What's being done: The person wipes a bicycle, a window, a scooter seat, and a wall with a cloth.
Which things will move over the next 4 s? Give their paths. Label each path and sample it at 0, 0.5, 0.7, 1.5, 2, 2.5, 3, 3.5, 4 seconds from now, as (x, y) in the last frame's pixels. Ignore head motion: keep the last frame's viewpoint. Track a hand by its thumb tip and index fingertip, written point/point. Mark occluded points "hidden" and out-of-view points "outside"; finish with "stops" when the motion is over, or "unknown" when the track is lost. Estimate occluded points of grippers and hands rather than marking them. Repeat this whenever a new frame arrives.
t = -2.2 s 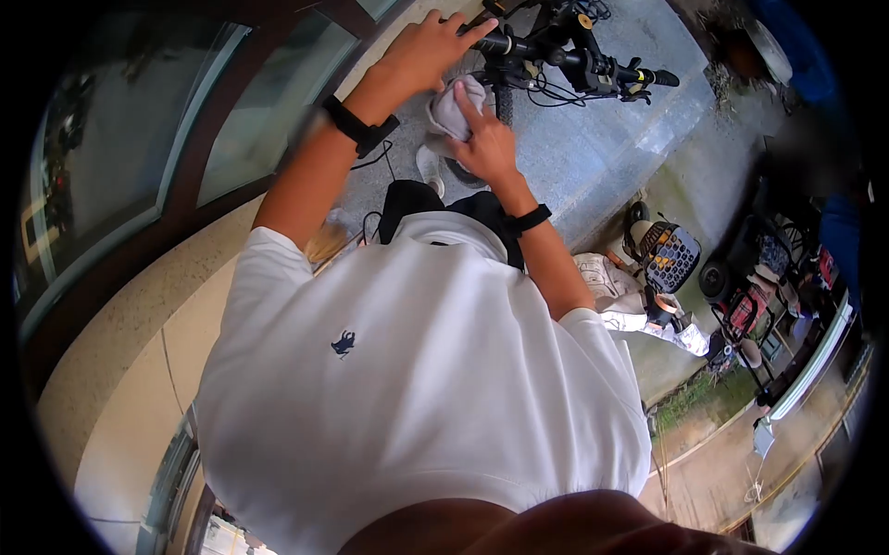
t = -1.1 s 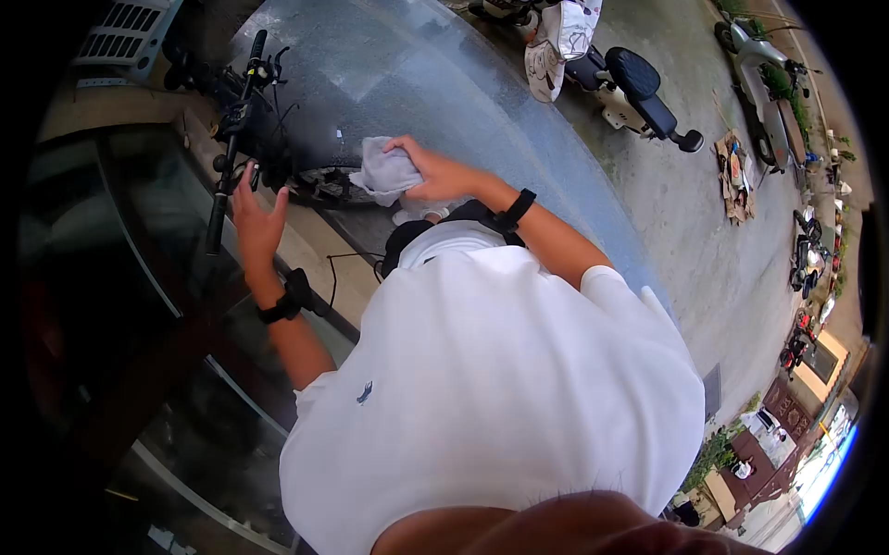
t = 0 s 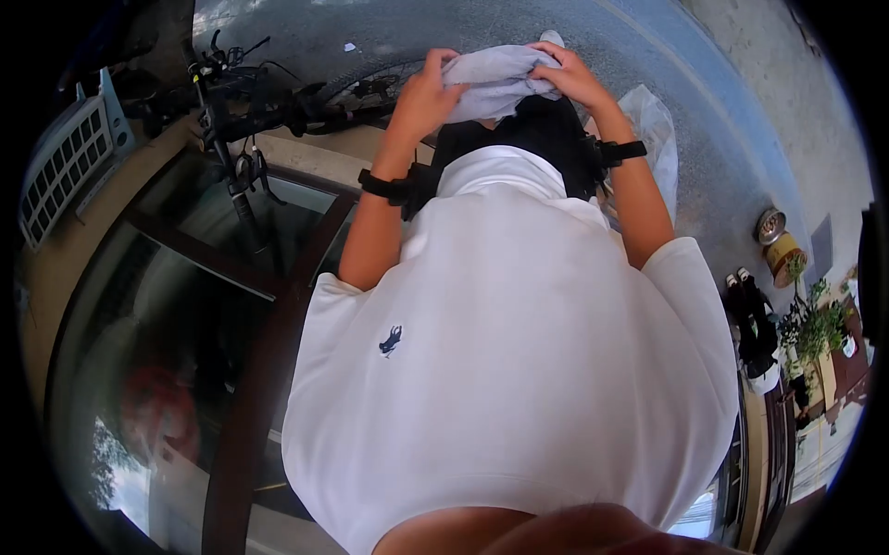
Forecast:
white cleaning cloth: (495, 78) (509, 113) (555, 121) (686, 293) (589, 321) (457, 385) (457, 371) (422, 355) (415, 359)
left hand: (468, 84)/(453, 61) (474, 83)/(462, 71) (543, 88)/(525, 76) (680, 265)/(686, 269) (631, 293)/(640, 280) (491, 382)/(496, 370) (471, 360)/(479, 349) (455, 340)/(464, 312) (460, 374)/(453, 356)
right hand: (528, 74)/(520, 48) (521, 136)/(543, 96) (564, 156)/(583, 124) (662, 295)/(672, 284) (579, 340)/(576, 339) (452, 379)/(445, 380) (454, 356)/(448, 360) (416, 360)/(407, 362) (371, 365)/(362, 360)

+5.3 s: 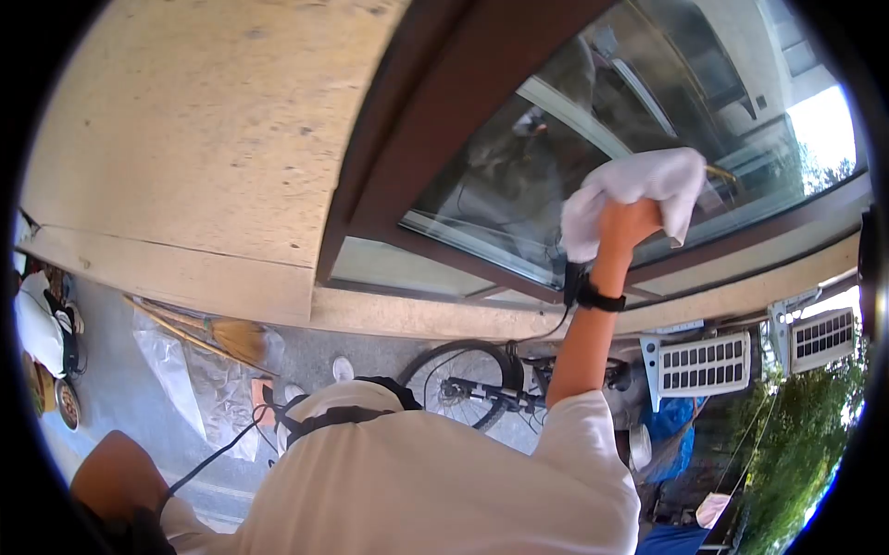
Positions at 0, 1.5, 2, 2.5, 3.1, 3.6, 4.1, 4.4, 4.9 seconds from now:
white cleaning cloth: (635, 190) (467, 147) (516, 127) (441, 149) (474, 182) (579, 195) (556, 230) (542, 135) (401, 234)
right hand: (645, 176)/(651, 181) (444, 152)/(444, 143) (496, 124)/(517, 80) (422, 175)/(430, 129) (479, 224)/(497, 183) (576, 212)/(584, 193) (559, 244)/(558, 223) (528, 154)/(536, 128) (401, 242)/(406, 222)

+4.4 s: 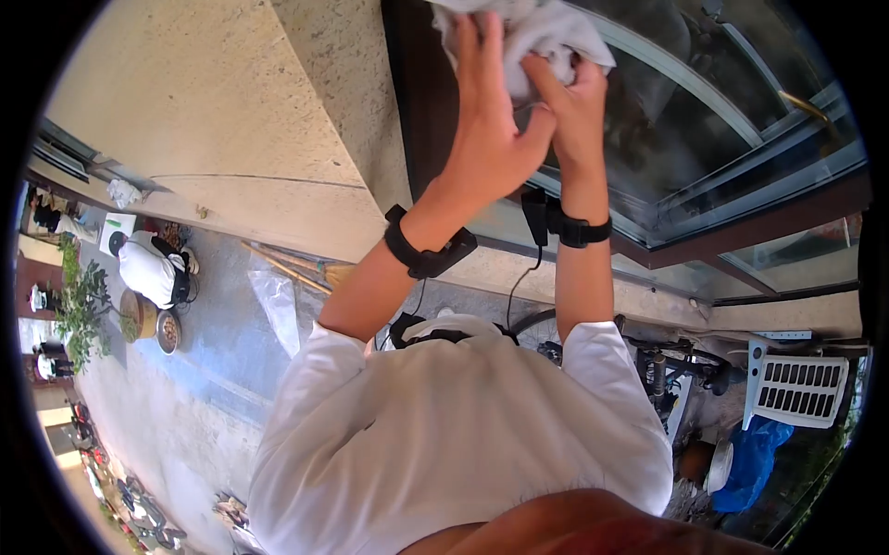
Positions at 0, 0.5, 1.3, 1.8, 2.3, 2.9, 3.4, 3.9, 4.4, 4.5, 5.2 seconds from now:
white cleaning cloth: (535, 39) (472, 171) (599, 237) (507, 204) (440, 192) (504, 201) (632, 263) (578, 233) (540, 120) (612, 112) (469, 139)
left hand: (533, 109)/(492, 25) (468, 191)/(449, 157) (582, 242)/(572, 232) (488, 190)/(498, 192) (430, 178)/(450, 180) (506, 208)/(514, 211) (522, 216)/(522, 223) (485, 172)/(478, 188) (490, 176)/(505, 211) (489, 171)/(508, 212) (493, 172)/(500, 200)
right hand: (531, 61)/(543, 38) (469, 177)/(475, 159) (608, 245)/(622, 236) (519, 202)/(519, 192) (448, 188)/(451, 183) (515, 222)/(525, 196) (636, 267)/(646, 254) (590, 242)/(598, 228) (571, 136)/(581, 117) (645, 108)/(660, 95) (495, 153)/(493, 124)

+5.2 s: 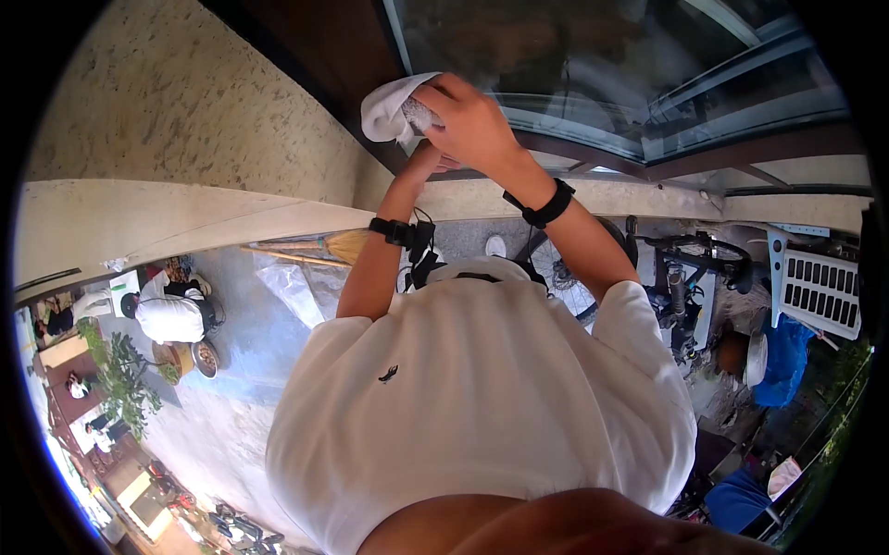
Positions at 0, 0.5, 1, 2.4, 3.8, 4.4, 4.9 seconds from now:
white cleaning cloth: (396, 111) (754, 105) (571, 98) (661, 123) (492, 133) (367, 204) (314, 213)
left hand: (445, 123)/(465, 146) (448, 124)/(452, 133) (449, 127)/(453, 132) (650, 159)/(693, 146) (501, 155)/(486, 138) (401, 251)/(370, 237) (335, 242)/(293, 223)
right hand: (431, 115)/(417, 84) (759, 102)/(787, 113) (570, 93)/(601, 80) (613, 169)/(619, 146) (506, 169)/(502, 137) (378, 240)/(348, 199) (322, 251)/(291, 226)

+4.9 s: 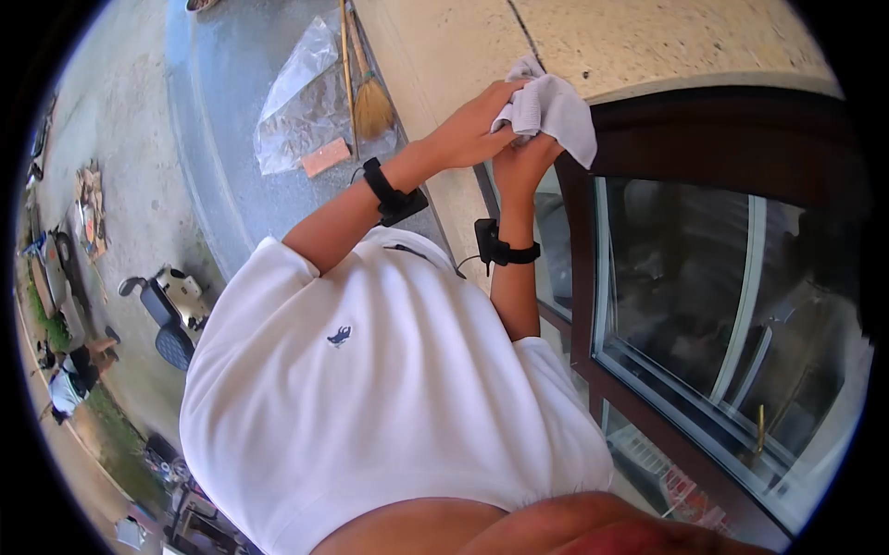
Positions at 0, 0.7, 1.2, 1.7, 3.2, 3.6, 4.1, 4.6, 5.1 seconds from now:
white cleaning cloth: (550, 112) (600, 79) (503, 117) (408, 89) (134, 292) (118, 270) (89, 271) (97, 303) (77, 287)
left hand: (518, 132)/(528, 86) (588, 125)/(586, 41) (504, 127)/(500, 95) (389, 65)/(399, 80) (110, 329)/(128, 321) (97, 299)/(99, 297) (80, 279)/(84, 280) (78, 316)/(89, 304) (61, 296)/(72, 289)
right hand: (499, 117)/(538, 89) (539, 100)/(594, 78) (464, 144)/(493, 123) (397, 131)/(429, 86) (161, 260)/(126, 264) (144, 243)/(129, 247) (89, 246)/(91, 244) (99, 290)/(96, 298) (88, 282)/(89, 285)

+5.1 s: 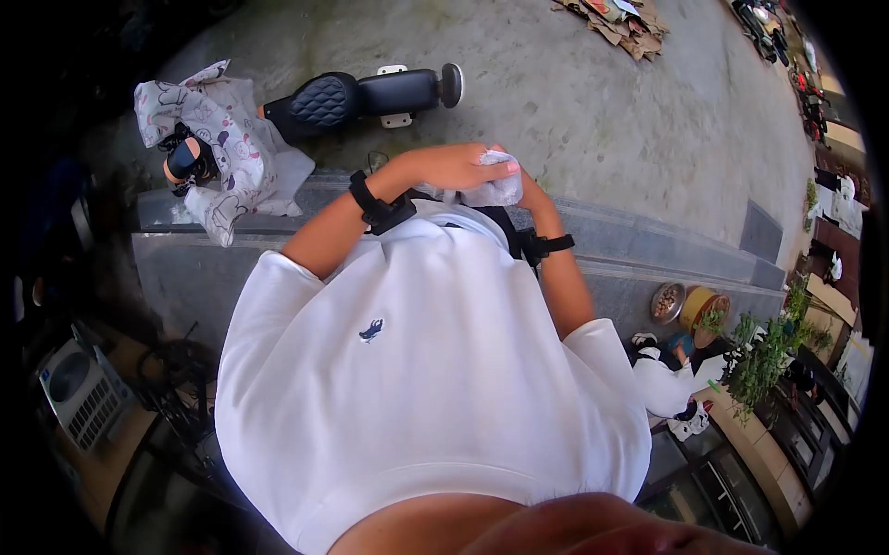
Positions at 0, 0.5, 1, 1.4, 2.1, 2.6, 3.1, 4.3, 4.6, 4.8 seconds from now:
white cleaning cloth: (497, 180) (557, 113) (456, 76) (443, 83) (455, 83) (436, 96) (447, 116) (450, 101) (445, 105) (435, 97)
left hand: (523, 174)/(500, 194) (522, 139)/(517, 111) (453, 107)/(451, 100) (469, 97)/(440, 94) (511, 129)/(500, 130) (487, 172)/(483, 175) (458, 85)/(457, 116) (460, 75)/(460, 104) stops
right hand: (483, 179)/(480, 167) (575, 108)/(562, 111) (476, 73)/(462, 74) (459, 74)/(444, 77) (445, 66)/(438, 76) (446, 95)/(440, 104) (451, 117)/(443, 124) (455, 99)/(451, 110) (451, 114)/(443, 121) (441, 104)/(431, 103)

